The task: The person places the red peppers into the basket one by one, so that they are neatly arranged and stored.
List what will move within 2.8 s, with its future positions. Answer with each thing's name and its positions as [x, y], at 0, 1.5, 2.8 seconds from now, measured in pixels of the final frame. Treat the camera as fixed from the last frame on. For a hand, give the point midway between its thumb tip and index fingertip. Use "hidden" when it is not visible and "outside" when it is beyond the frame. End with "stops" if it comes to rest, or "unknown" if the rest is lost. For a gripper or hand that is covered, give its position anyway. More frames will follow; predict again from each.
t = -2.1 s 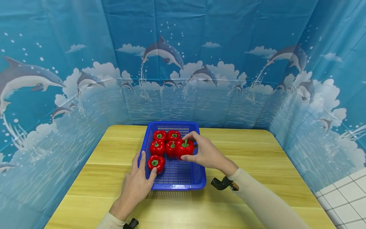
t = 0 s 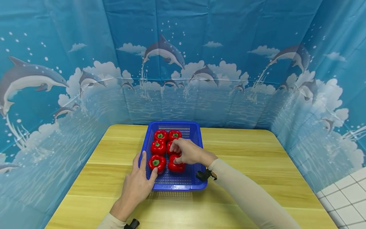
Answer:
right hand: [179, 158] [182, 164] [187, 156]

